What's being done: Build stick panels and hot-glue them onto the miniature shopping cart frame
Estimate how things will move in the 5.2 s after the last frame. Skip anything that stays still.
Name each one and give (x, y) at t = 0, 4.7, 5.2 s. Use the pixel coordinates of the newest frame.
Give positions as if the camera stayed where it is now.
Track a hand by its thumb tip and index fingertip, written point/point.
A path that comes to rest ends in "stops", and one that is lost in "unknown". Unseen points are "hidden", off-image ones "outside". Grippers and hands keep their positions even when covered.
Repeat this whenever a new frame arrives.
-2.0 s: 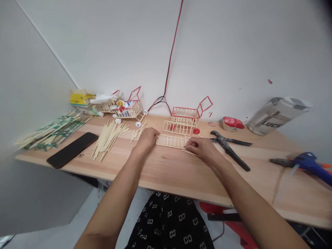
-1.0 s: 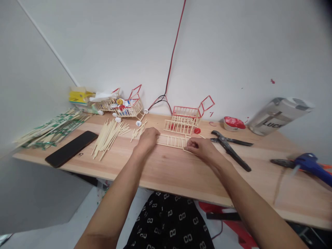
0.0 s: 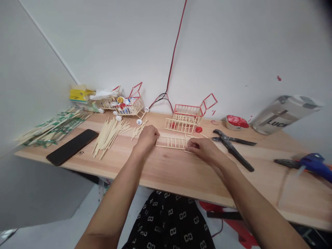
blue hot glue gun: (318, 165) outside (201, 123)
left hand: (155, 137)/(159, 138) (174, 127)/(172, 128) (171, 123)/(171, 123)
right hand: (187, 148)/(192, 151) outside/(326, 145) (198, 130)/(192, 131)

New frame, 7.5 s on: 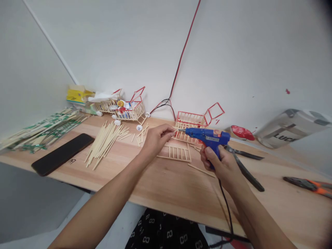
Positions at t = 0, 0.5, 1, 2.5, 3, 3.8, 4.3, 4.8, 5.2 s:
blue hot glue gun: (209, 139) (209, 140) (209, 140) outside outside outside stops
short wooden stick: (177, 129) (177, 130) (177, 130) (167, 123) (178, 134) (183, 139) (188, 138) stops
left hand: (174, 134)/(176, 134) (175, 135)/(176, 134) (174, 135)/(176, 135) (169, 126)/(167, 124) (182, 138)/(178, 138) (184, 140)/(181, 140) (171, 135)/(173, 133) (161, 145)/(163, 145) (164, 145)/(166, 145)
right hand: (205, 147)/(203, 152) (204, 148)/(204, 154) (204, 148)/(204, 154) outside outside (187, 142)/(184, 140) (187, 144)/(188, 145) stops

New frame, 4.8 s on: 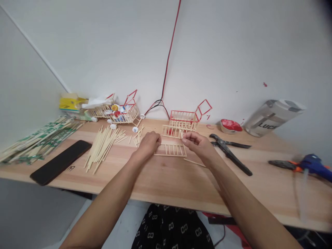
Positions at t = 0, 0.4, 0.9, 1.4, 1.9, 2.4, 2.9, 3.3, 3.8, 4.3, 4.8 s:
ladder-shaped wooden stick panel: (171, 150) (171, 150) (183, 134) (186, 135) (186, 135) (186, 135) (186, 136) (186, 137) (186, 136) (186, 133) (185, 133)
short wooden stick: (182, 136) (181, 137) (175, 141) (177, 141) (177, 142) (177, 142) (177, 142) (176, 143) (177, 143) (177, 140) (176, 139)
left hand: (157, 144)/(160, 144) (160, 143)/(162, 144) (169, 138)/(168, 138) (172, 141)/(171, 140) (174, 142)/(172, 141) (174, 142)/(172, 143) (174, 143)/(173, 145) (174, 144)/(173, 145) (174, 143)/(173, 144) (174, 138)/(171, 138) (174, 137)/(171, 138)
right hand: (182, 140)/(183, 139) (182, 140)/(182, 141) (181, 145)/(181, 148) (182, 146)/(183, 149) (182, 145)/(183, 149) (181, 146)/(182, 150) (182, 146)/(182, 150) (181, 148)/(182, 150) (182, 147)/(183, 147) (198, 139)/(198, 144) (185, 145)/(182, 149)

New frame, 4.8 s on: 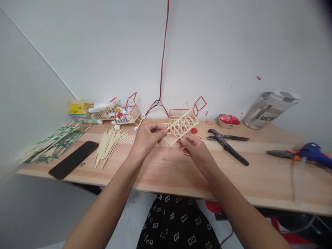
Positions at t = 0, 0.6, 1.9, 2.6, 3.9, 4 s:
ladder-shaped wooden stick panel: (181, 127) (183, 128) (187, 126) stops
short wooden stick: (173, 133) (175, 134) (179, 132) stops
left hand: (170, 131)/(168, 132) (172, 132)/(170, 133) (176, 130)/(173, 129) (172, 125)/(177, 124) (184, 141)/(179, 144) (183, 140)/(177, 145)
right hand: (181, 139)/(179, 143) (181, 139)/(181, 144) (185, 136)/(185, 142) stops

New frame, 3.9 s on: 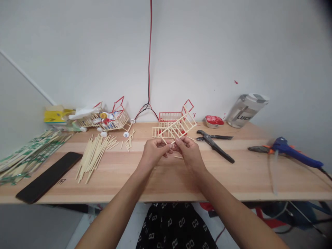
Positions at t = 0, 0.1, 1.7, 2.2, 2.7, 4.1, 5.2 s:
ladder-shaped wooden stick panel: (178, 129) (178, 129) (166, 128) stops
blue hot glue gun: (289, 149) (289, 149) (286, 149) (270, 133) (188, 145) (184, 145) (182, 147)
left hand: (175, 146)/(170, 149) (173, 145)/(168, 150) (160, 141)/(156, 147) (160, 142)/(157, 147) (158, 143)/(154, 148) (157, 144)/(152, 150) (157, 144)/(152, 150)
right hand: (176, 139)/(176, 144) (176, 139)/(176, 144) (283, 153)/(291, 150) (257, 139)/(251, 141) (186, 151)/(184, 154) (181, 151)/(183, 155) (180, 153)/(181, 156)

